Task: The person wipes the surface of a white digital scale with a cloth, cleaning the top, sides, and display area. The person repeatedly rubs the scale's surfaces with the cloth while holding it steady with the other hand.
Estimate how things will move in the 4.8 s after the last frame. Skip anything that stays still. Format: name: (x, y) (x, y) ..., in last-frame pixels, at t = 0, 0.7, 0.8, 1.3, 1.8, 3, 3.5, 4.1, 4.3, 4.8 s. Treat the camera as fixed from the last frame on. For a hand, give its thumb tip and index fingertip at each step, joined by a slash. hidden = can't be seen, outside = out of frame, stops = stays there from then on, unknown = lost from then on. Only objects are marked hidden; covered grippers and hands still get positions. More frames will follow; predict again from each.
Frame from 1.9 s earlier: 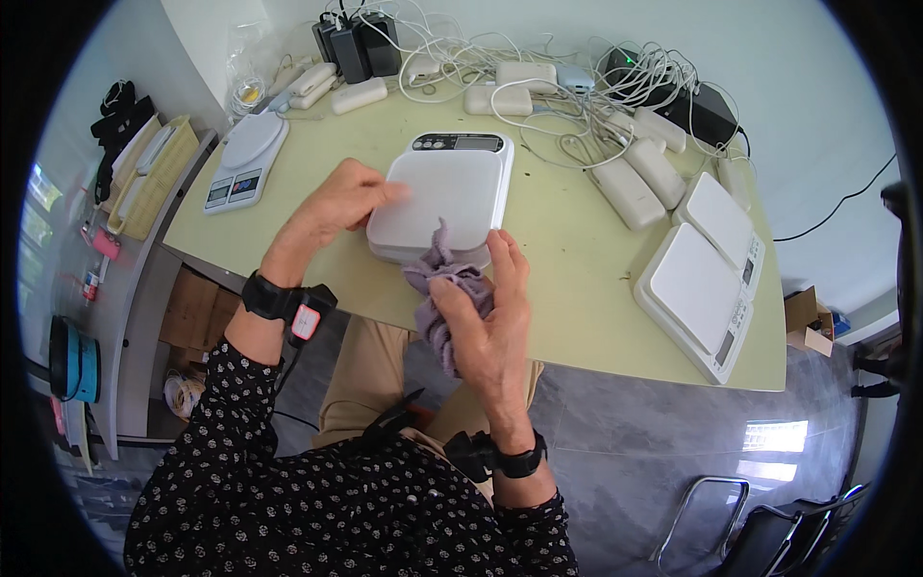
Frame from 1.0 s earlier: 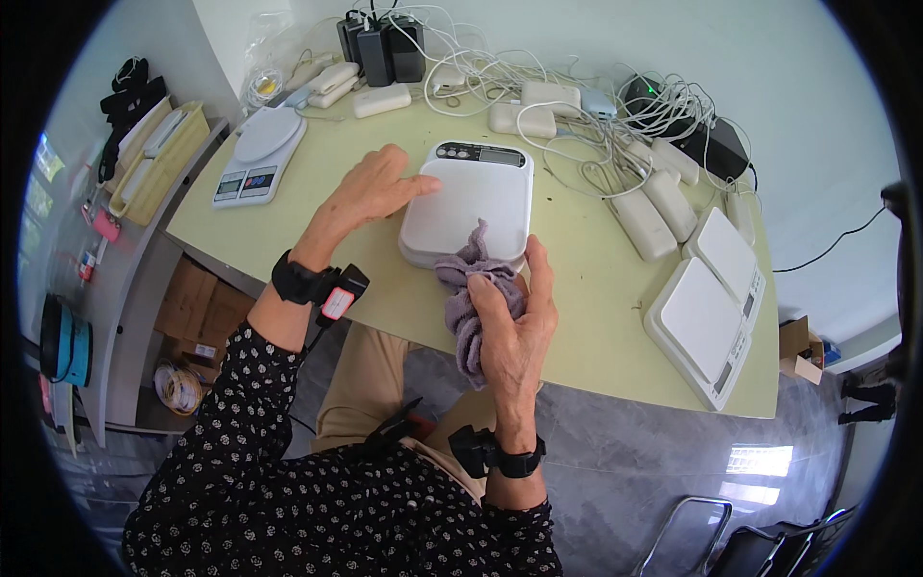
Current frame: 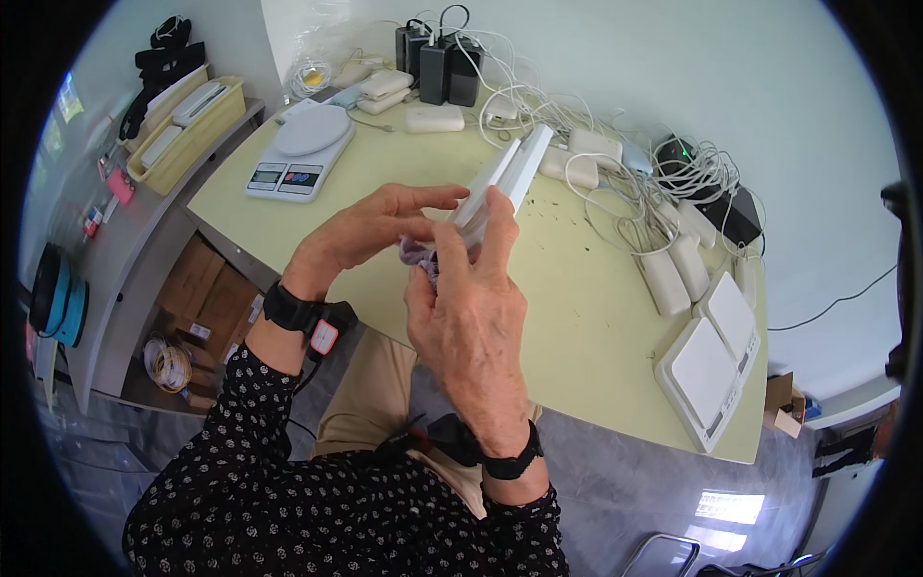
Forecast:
white square digital scale with black display panel: (498, 188) (459, 153) (456, 151) (492, 178) (504, 189) (498, 231) (496, 237) (489, 241) (488, 244) (481, 244)
purple cloth: (425, 263) (433, 274) (443, 277) (573, 222) (526, 203) (573, 206) (554, 239) (534, 260) (563, 222) (549, 229)
left hand: (444, 231)/(467, 198) (442, 234)/(446, 164) (456, 226)/(453, 160) (457, 255)/(448, 188) (483, 250)/(471, 182) (486, 296)/(500, 228) (488, 304)/(498, 234) (482, 307)/(491, 240) (482, 311)/(490, 240) (477, 313)/(479, 239)
right hand: (430, 271)/(441, 230) (426, 270)/(418, 251) (437, 271)/(425, 248) (615, 187)/(605, 164) (517, 190)/(529, 161) (571, 180)/(582, 167) (555, 205)/(566, 189) (536, 230)/(548, 209) (564, 187)/(571, 174) (549, 193)/(562, 176)

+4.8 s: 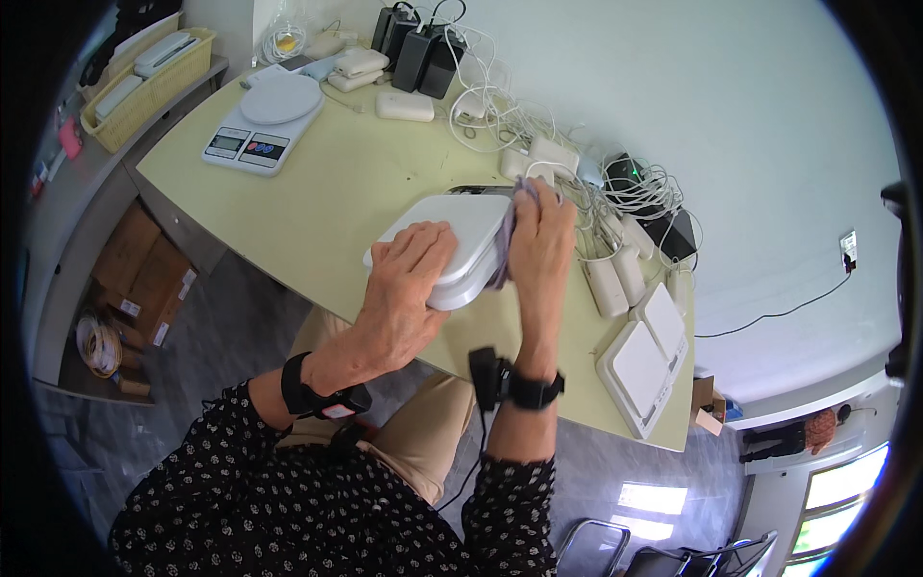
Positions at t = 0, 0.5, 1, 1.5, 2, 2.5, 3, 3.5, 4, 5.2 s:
white square digital scale with black display panel: (453, 239) (450, 244) (449, 246) (448, 248) (453, 258) (436, 281) (400, 280) (385, 246) (391, 245) (400, 246)
purple cloth: (515, 231) (498, 264) (477, 303) (484, 303) (519, 294) (515, 269) (482, 261) (478, 239) (444, 289) (416, 238)
left hand: (441, 304)/(454, 235) (436, 310)/(451, 245) (437, 314)/(455, 248) (436, 324)/(457, 259) (459, 321)/(463, 247) (470, 229)/(474, 199) (439, 225)/(421, 217) (424, 192)/(405, 192) (424, 193)/(403, 195) (407, 175)/(406, 180)
right hand: (521, 199)/(532, 183) (508, 233)/(517, 212) (489, 277)/(508, 251) (499, 270)/(518, 248) (496, 273)/(510, 243) (488, 260)/(483, 225) (460, 245)/(465, 223) (492, 200)/(489, 193) (413, 310)/(438, 274) (370, 261)/(372, 235)

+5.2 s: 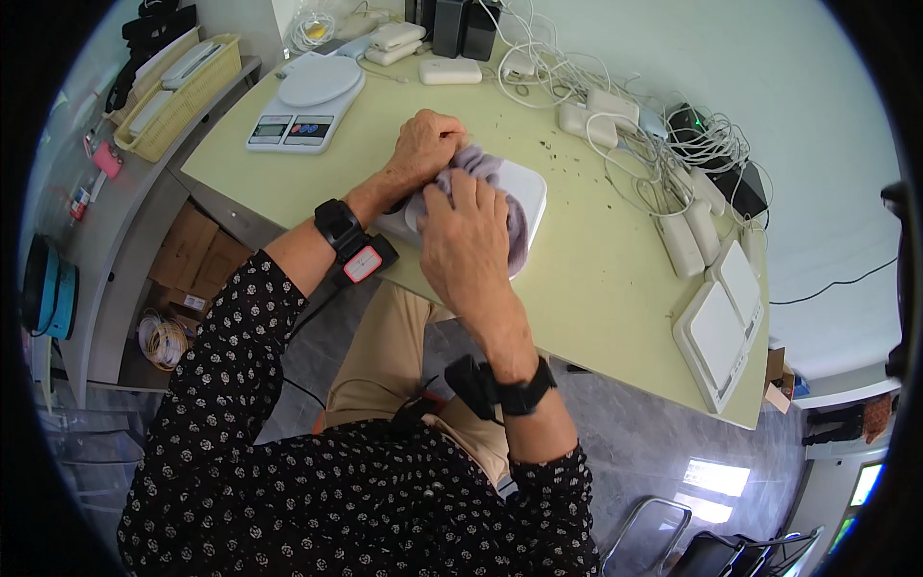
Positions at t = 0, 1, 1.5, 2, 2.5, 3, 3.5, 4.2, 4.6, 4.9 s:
white square digital scale with black display panel: (461, 211) (461, 208) (461, 208) (454, 211) (452, 212) (450, 212) (455, 193) (471, 197) (488, 192) (484, 199)
purple cloth: (476, 199) (488, 240) (503, 273) (514, 248) (531, 221) (512, 234) (522, 228) (522, 216) (509, 230) (522, 213)
left hand: (461, 137)/(461, 144) (484, 136)/(474, 143) (493, 177)/(486, 158) (493, 177)/(486, 161) (492, 178)/(485, 161) (488, 174)/(485, 157) (483, 154)/(467, 144) (482, 180)/(472, 152) stops
right hand: (429, 226)/(429, 199) (499, 243)/(502, 204) (512, 267)/(533, 232) (526, 233)/(540, 205) (538, 195)/(544, 174) (512, 214)/(531, 184) (523, 216)/(553, 189) (515, 206)/(545, 177) (475, 242)/(507, 210) (524, 186)/(550, 162)

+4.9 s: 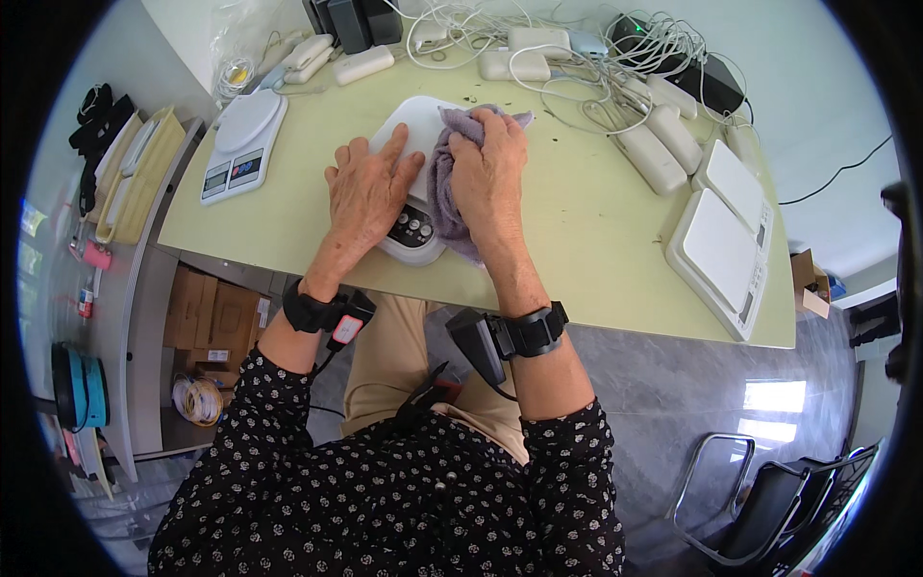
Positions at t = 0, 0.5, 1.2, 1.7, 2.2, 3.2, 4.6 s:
purple cloth: (460, 176) (452, 194) (447, 194) (455, 179) (473, 177) (488, 150) (494, 162)
left hand: (414, 161)/(402, 131) (413, 163)/(403, 131) (413, 170)/(398, 137) (412, 166)/(399, 134) (418, 167)/(401, 138) (386, 173)/(372, 146) (389, 174)/(378, 139)
right hand: (452, 148)/(473, 115) (448, 160)/(473, 126) (432, 189)/(459, 143) (446, 166)/(466, 127) (476, 141)/(483, 120) (460, 176)/(452, 165) (464, 142)/(461, 127)

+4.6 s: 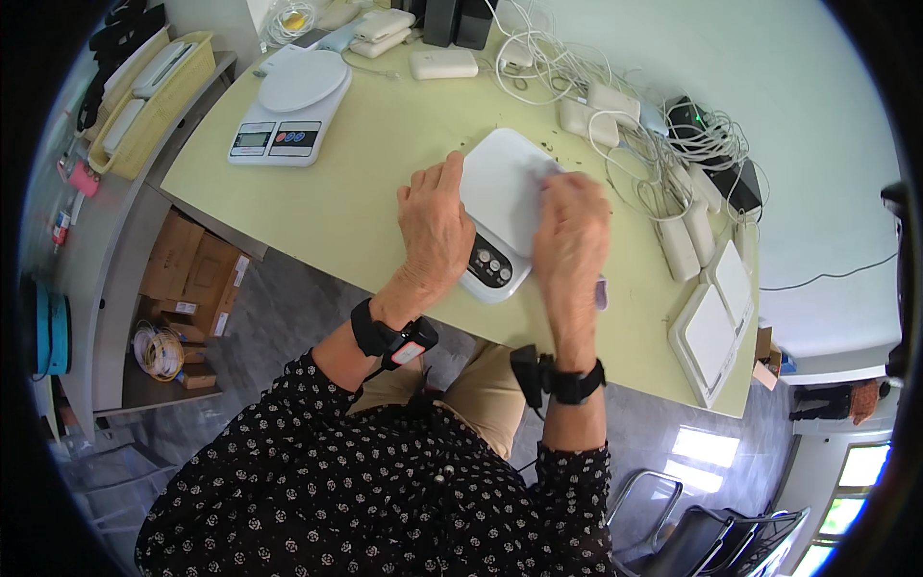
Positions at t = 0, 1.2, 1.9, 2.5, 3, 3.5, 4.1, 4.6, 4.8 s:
purple cloth: (565, 224) (532, 288) (542, 302) (546, 298) (505, 267) (389, 197) (365, 228) (404, 203) (417, 209)
left hand: (454, 195)/(455, 157) (469, 187)/(457, 170) (471, 191)/(459, 170) (468, 191)/(457, 169) (445, 173)/(437, 188) (385, 182)/(393, 164) (373, 227)/(373, 189) (396, 229)/(408, 177) (424, 245)/(431, 223)
right hand: (544, 195)/(544, 180) (541, 233)/(544, 235) (546, 255)/(545, 241) (492, 292)/(502, 275) (441, 255)/(448, 227) (385, 226)/(398, 152) (513, 271)/(522, 211) (514, 177)/(540, 150) (509, 179)/(534, 154)

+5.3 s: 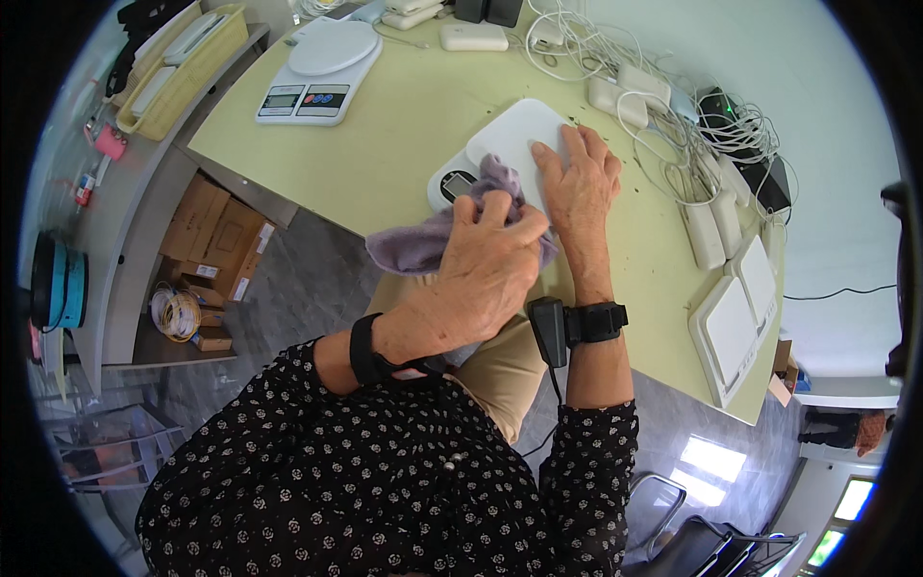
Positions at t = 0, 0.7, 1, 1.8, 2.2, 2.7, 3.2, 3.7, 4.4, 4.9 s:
purple cloth: (454, 224) (427, 179) (431, 202) (416, 151) (431, 140) (425, 144) (429, 142) (448, 123) (424, 142) (446, 121)
left hand: (510, 268)/(517, 251) (451, 212)/(466, 172) (480, 245)/(498, 204) (436, 190)/(444, 170) (439, 168)/(460, 155) (424, 189)/(453, 169) (433, 160)/(465, 138) (466, 138)/(494, 124) (462, 154)/(469, 142) (494, 119)/(496, 110)
right hand: (535, 151)/(563, 132) (533, 150)/(566, 130) (534, 146)/(565, 130) (552, 154)/(569, 136) (555, 156)/(569, 136) (554, 157)/(567, 137) (551, 160)/(565, 139) (543, 164)/(554, 139) stops

